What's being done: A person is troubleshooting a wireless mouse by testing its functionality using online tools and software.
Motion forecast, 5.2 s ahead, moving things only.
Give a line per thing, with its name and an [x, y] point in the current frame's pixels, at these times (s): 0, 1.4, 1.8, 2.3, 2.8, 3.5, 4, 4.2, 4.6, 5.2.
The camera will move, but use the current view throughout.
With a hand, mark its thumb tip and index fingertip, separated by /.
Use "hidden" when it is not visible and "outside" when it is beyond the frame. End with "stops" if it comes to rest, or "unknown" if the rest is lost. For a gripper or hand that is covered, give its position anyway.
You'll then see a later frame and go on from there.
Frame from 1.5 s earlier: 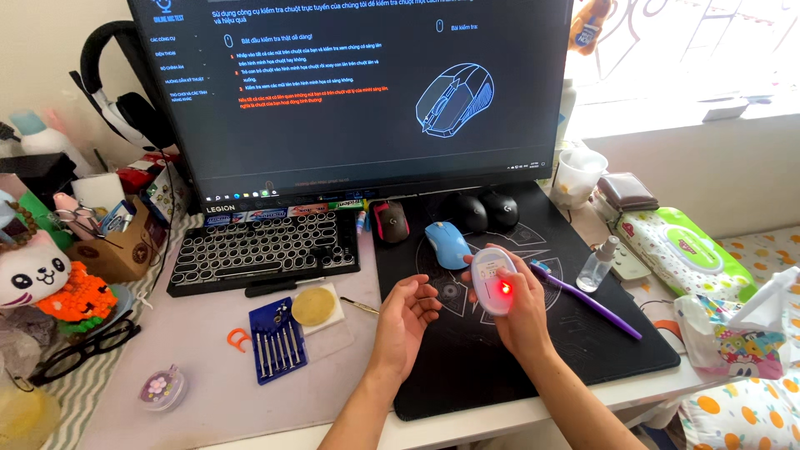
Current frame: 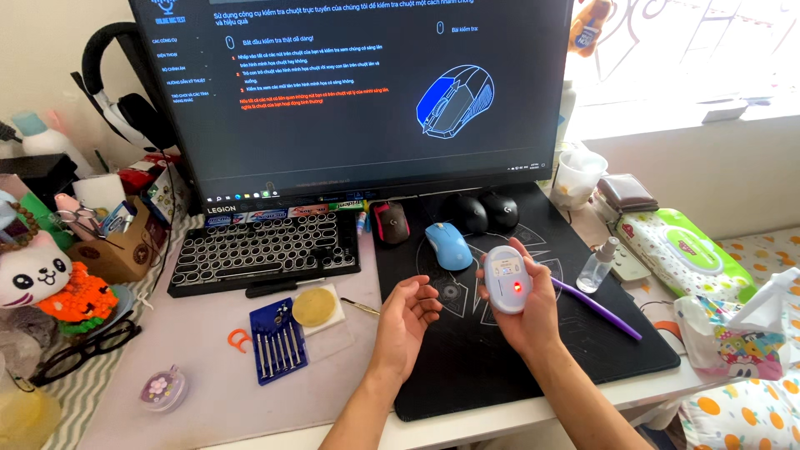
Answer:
pale blue wireless mouse with rabbit picture: [506, 279] [462, 288] [440, 295] [448, 306] stops
left hand: [413, 287]/[427, 279] [438, 289]/[465, 286] [435, 285]/[448, 272] [441, 289]/[460, 283] [438, 286]/[460, 284] stops
right hand: [524, 261]/[511, 240] [447, 299]/[461, 259] [475, 280]/[462, 266] [462, 283]/[455, 281] stops

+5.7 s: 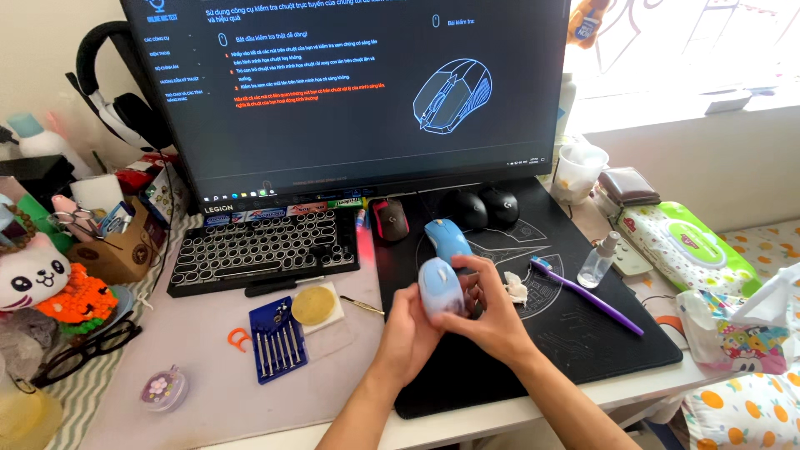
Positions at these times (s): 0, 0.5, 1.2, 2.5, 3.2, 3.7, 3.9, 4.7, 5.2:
pale blue wireless mouse with rabbit picture: [440, 290] [449, 287] [462, 288] [454, 282] [454, 291] [441, 292] [446, 287] [453, 285] [458, 287]
left hand: [425, 285]/[463, 271] [440, 290]/[442, 272] [453, 298]/[443, 274] [441, 293]/[436, 266] [451, 301]/[438, 271] [446, 303]/[421, 270] [441, 300]/[420, 273] [447, 303]/[449, 291] [450, 309]/[440, 299]
right hand: [435, 319]/[450, 266] [468, 280]/[453, 265] [478, 276]/[463, 261] [470, 271]/[462, 261] [452, 291]/[454, 269] [441, 305]/[434, 273] [452, 293]/[446, 262] [461, 280]/[452, 261] [471, 276]/[456, 269]

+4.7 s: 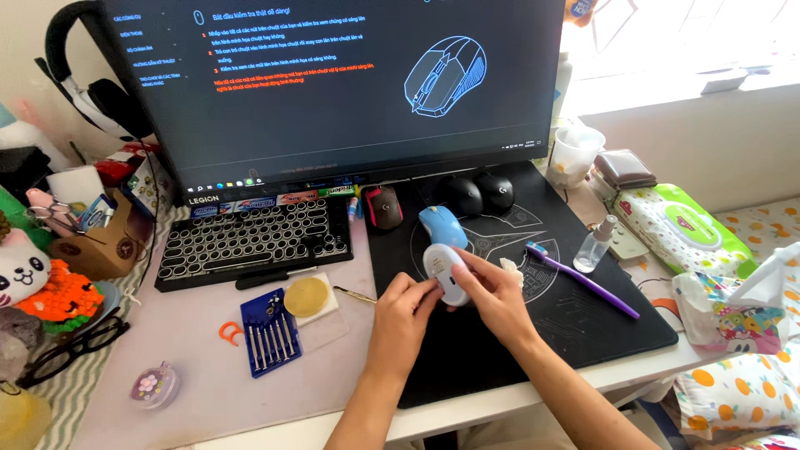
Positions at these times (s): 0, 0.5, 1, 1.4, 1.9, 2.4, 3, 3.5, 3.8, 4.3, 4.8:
pale blue wireless mouse with rabbit picture: [446, 274] [451, 275] [464, 266] [463, 267] [448, 301] [462, 305] stops
tiny white USB receiver: hidden hidden [420, 283] [411, 274] [400, 271] [396, 266] hidden hidden hidden hidden [429, 237]
left hand: [440, 292]/[442, 279] [443, 298]/[433, 288] [418, 287]/[418, 285] [400, 279]/[402, 275] [393, 280]/[395, 274] [381, 266]/[392, 254] [408, 243]/[406, 232] [403, 248]/[398, 241] [388, 254]/[400, 244] [432, 229]/[435, 237] [433, 242]/[435, 254]
right hand: [454, 269]/[445, 249] [464, 264]/[448, 257] [480, 253]/[459, 254] [470, 264]/[463, 240] [441, 316]/[434, 286] [459, 238]/[459, 228] [458, 181]/[455, 176] [435, 143]/[439, 149] [449, 191]/[464, 190] [437, 223]/[438, 203] [441, 202]/[441, 211]

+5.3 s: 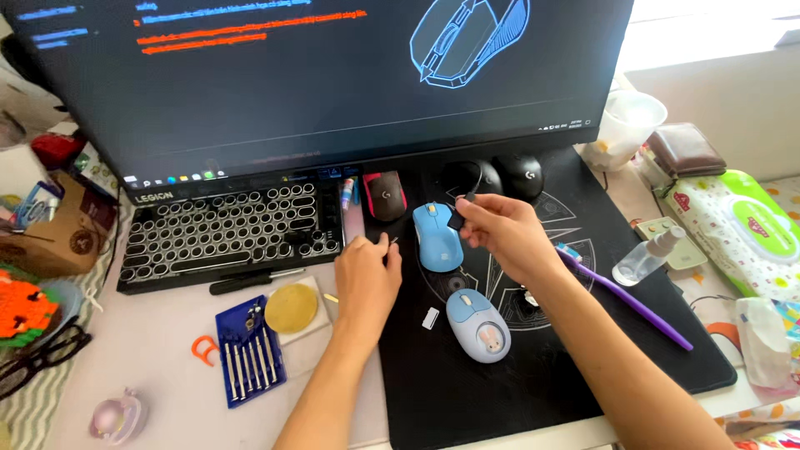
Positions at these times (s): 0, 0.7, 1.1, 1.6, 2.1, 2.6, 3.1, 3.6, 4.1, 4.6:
tiny white USB receiver: [432, 240] [417, 232] [411, 229] [422, 230] [431, 234] [434, 243] [432, 250] hidden hidden hidden
black USB extension cable: [459, 216] [459, 216] [455, 219] [458, 216] [443, 225] [444, 229] [443, 236] [439, 228] [412, 225] [409, 224]
left hand: [391, 246]/[386, 235] [422, 240]/[409, 205] [403, 231]/[411, 216] [416, 235]/[423, 217] [433, 244]/[425, 230] [437, 251]/[424, 230] [436, 255]/[427, 239] [446, 252]/[429, 222] [406, 245]/[405, 226] [400, 240]/[401, 225]
right hand: [459, 206]/[460, 205] [468, 204]/[454, 204] [467, 202]/[451, 204] [472, 203]/[453, 203] [453, 211]/[443, 200] [450, 217]/[442, 206] [446, 227]/[439, 216] [443, 231]/[447, 231] [463, 349]/[454, 316] [469, 342]/[465, 305]

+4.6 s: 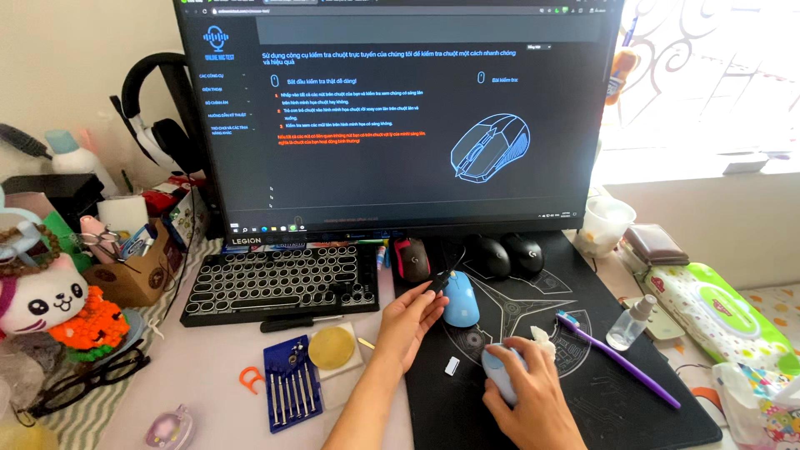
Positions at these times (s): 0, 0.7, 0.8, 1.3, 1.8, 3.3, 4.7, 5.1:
pale blue wireless mouse with rabbit picture: [502, 373] [513, 370] [511, 369] [513, 371] [512, 370] [508, 364] [523, 382] [523, 382]
bright blue mouse: [459, 299] [459, 299] [459, 299] [459, 299] [459, 299] [459, 299] [459, 299] [464, 260]
right hand: [490, 383]/[487, 348] [497, 379]/[498, 349] [496, 379]/[497, 348] [497, 380]/[499, 351] [495, 378]/[499, 341] [490, 372]/[494, 344] [485, 324]/[485, 304] [468, 310]/[472, 294]

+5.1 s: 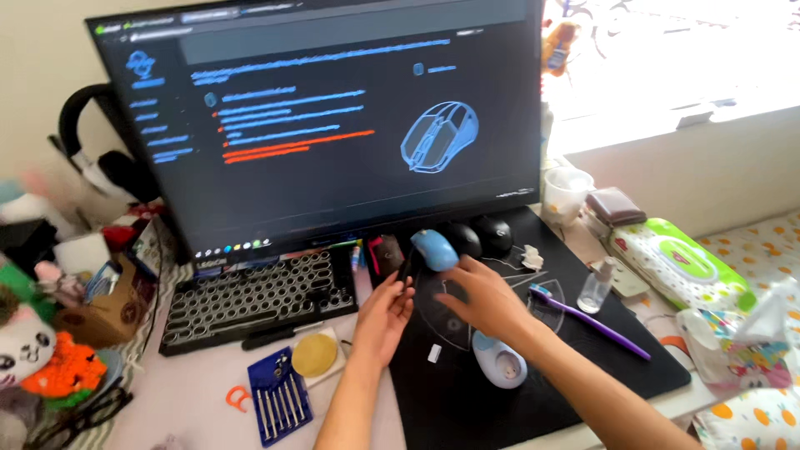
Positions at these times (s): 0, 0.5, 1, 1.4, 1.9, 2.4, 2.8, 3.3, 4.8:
black USB extension cable: [406, 269] [413, 276] [413, 277] [412, 276] [413, 275] [413, 274] [414, 275] [415, 279] [416, 285]
right hand: [440, 298]/[443, 281] [477, 361]/[472, 336] [477, 370]/[470, 349] [483, 367]/[478, 345] [480, 377]/[472, 356] [486, 367]/[482, 348] [485, 370]/[484, 346] [486, 372]/[483, 348] [482, 365]/[478, 344]

